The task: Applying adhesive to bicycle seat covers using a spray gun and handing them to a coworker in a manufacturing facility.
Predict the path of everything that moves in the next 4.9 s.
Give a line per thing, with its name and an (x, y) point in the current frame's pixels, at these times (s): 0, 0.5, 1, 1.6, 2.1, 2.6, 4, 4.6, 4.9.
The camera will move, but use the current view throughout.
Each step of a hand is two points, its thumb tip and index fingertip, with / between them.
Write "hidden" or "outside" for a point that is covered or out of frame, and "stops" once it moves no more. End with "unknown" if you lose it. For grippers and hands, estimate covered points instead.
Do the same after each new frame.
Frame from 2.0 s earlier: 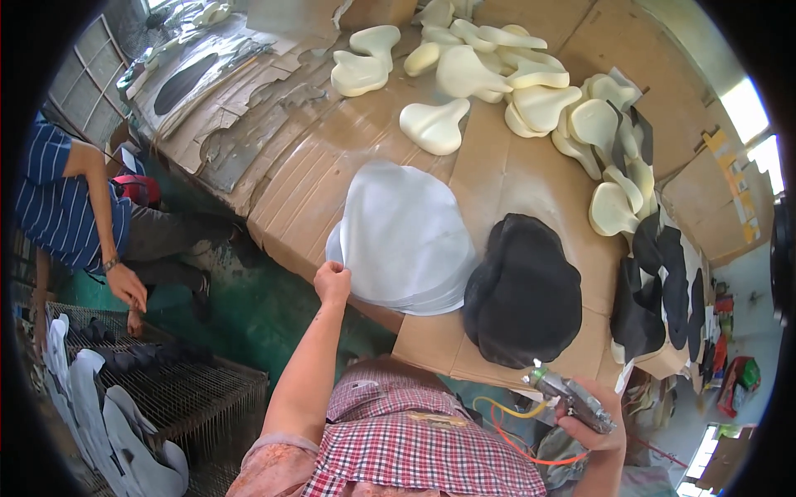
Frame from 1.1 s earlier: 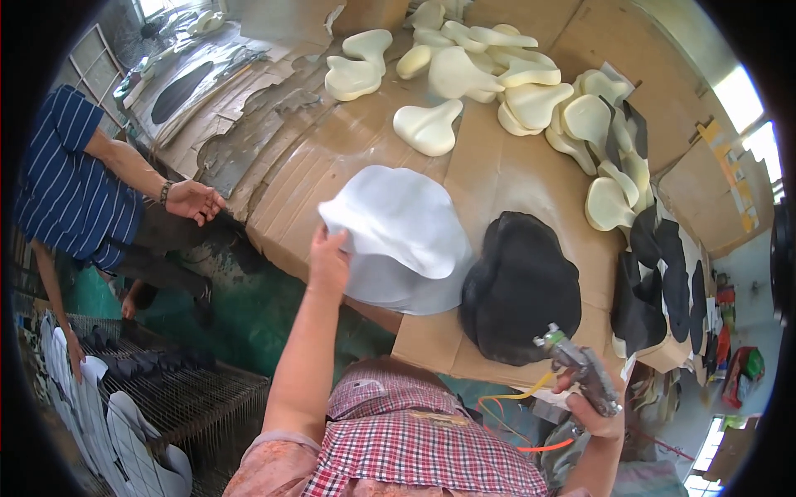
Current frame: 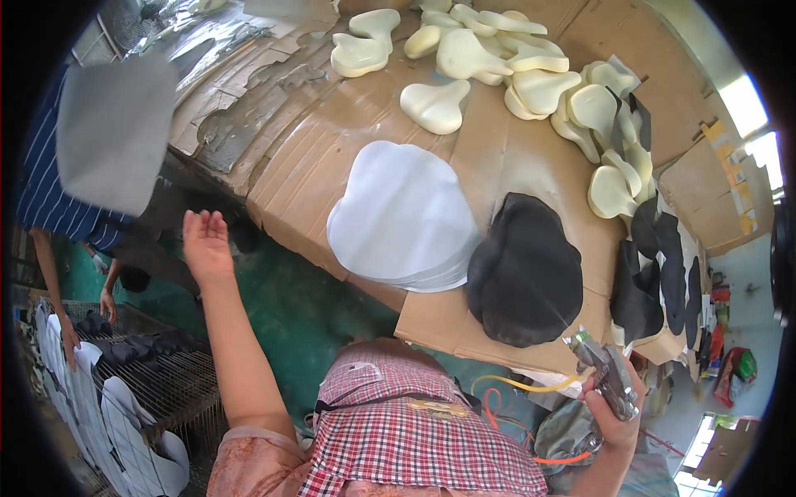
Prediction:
metal spray gun: (606, 372) (576, 337) (594, 337) (601, 357) (582, 358) (578, 384) (603, 329) (606, 331) (605, 318)
light gray seat cover: (400, 211) (400, 211) (399, 210) (405, 208) (403, 208) (239, 158) hidden hidden hidden
left hand: (194, 218)/(192, 211) (323, 256)/(315, 247) (344, 255)/(331, 244) (350, 253)/(340, 248) (360, 243)/(349, 231) (175, 164)/(170, 144) (347, 259)/(337, 248) (344, 253)/(339, 253) (346, 252)/(340, 252)
right hand: (590, 397)/(602, 354) (568, 370)/(575, 320) (589, 368)/(587, 323) (593, 386)/(594, 346) (574, 389)/(575, 347) (567, 418)/(570, 374) (594, 362)/(593, 315) (594, 364)/(598, 324) (595, 349)/(599, 307)

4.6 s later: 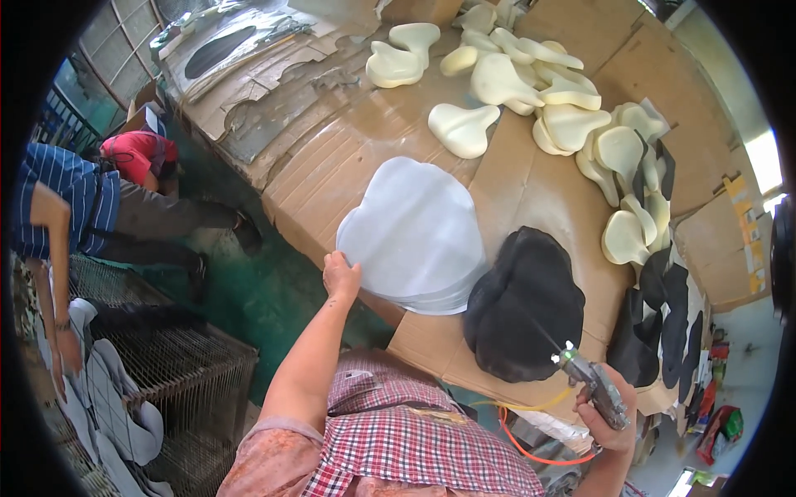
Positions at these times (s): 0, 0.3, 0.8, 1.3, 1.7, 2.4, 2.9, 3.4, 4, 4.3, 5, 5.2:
metal spray gun: (595, 383) (595, 369) (582, 379) (560, 392) (550, 405) (532, 391) (536, 408) (531, 417) (567, 393) (557, 401) (574, 366) (551, 403)
light gray seat cover: (410, 229) (411, 230) (414, 225) (362, 193) (196, 173) hidden hidden hidden hidden hidden hidden hidden
left hand: (351, 262)/(346, 261) (353, 261)/(347, 260) (349, 260)/(348, 258) (284, 167)/(291, 153) (152, 179)/(160, 166) (128, 299)/(136, 294) (206, 241)/(186, 215) (438, 381)/(466, 366) (346, 289)/(349, 277) (350, 275)/(341, 262) (353, 260)/(351, 260) (360, 255)/(357, 253)
right hand: (576, 413)/(587, 374) (580, 399)/(591, 357) (566, 407)/(582, 362) (541, 420)/(558, 377) (535, 434)/(552, 390) (518, 418)/(533, 372) (526, 433)/(536, 387) (517, 439)/(528, 393) (550, 419)/(566, 372) (551, 418)/(556, 376) (558, 394)/(575, 351) (541, 429)/(550, 388)

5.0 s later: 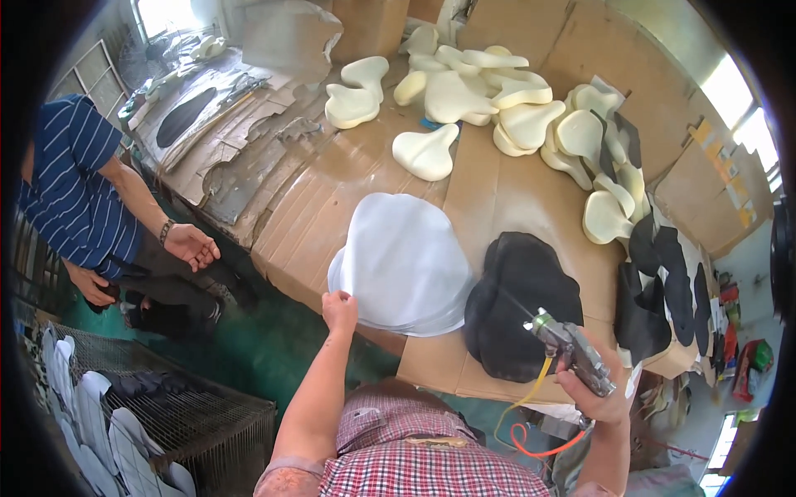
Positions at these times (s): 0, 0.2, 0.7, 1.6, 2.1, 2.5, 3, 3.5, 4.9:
metal spray gun: (573, 350) (560, 390) (578, 374) (548, 402) (580, 402) (577, 376) (579, 384) (595, 377) (589, 389)
light gray seat cover: (404, 261) (404, 258) (392, 251) (132, 203) hidden hidden hidden hidden hidden
light gray seat cover: hidden hidden (399, 261) (399, 261) (399, 261) (399, 261) (406, 260) (402, 261) (142, 205)
left hand: (348, 299)/(346, 300) (353, 294)/(351, 292) (353, 279)/(344, 259) (127, 261)/(126, 246) (292, 292)/(287, 283) (348, 305)/(337, 296) (351, 299)/(346, 293) (359, 299)/(351, 288) (142, 287)/(139, 272)
right hand: (564, 380)/(571, 336) (557, 417)/(555, 376) (566, 403)/(577, 357) (527, 445)/(532, 400) (567, 430)/(572, 383) (572, 405)/(570, 363) (572, 413)/(571, 371) (582, 410)/(586, 373) (572, 420)/(583, 372)

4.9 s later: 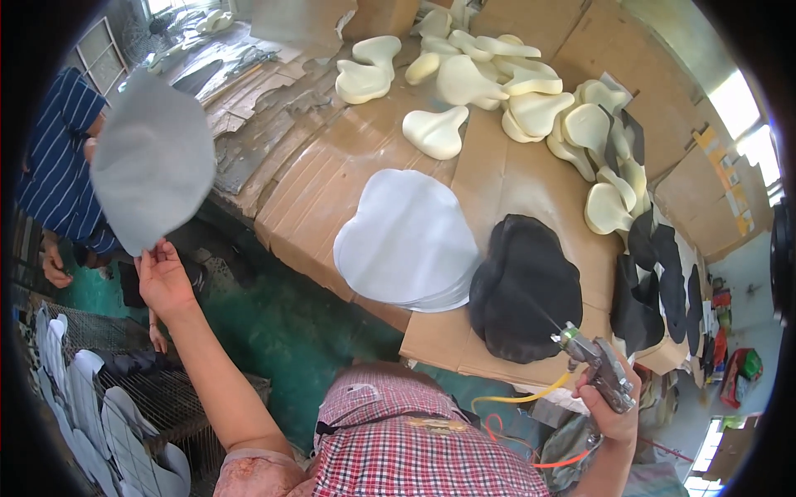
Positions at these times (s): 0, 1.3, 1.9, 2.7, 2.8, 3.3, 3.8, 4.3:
metal spray gun: (598, 365) (596, 364) (580, 365) (603, 399) (584, 416) (603, 379) (595, 362) (590, 360)
light gray seat cover: (405, 237) (415, 233) (415, 234) (186, 210) (175, 219) (205, 216) (58, 245) hidden
left hand: (143, 252)/(140, 237) (358, 274)/(355, 271) (366, 273)/(359, 262) (131, 214)/(136, 194) (127, 223)/(129, 203) (147, 238)/(147, 221) (217, 237)/(219, 230) (355, 276)/(343, 269)
right hand: (582, 395)/(592, 349) (589, 386)/(595, 345) (563, 401)/(567, 361) (590, 426)/(600, 385) (575, 440)/(582, 399) (589, 402)/(600, 360) (586, 390)/(588, 347) (583, 385)/(580, 347)

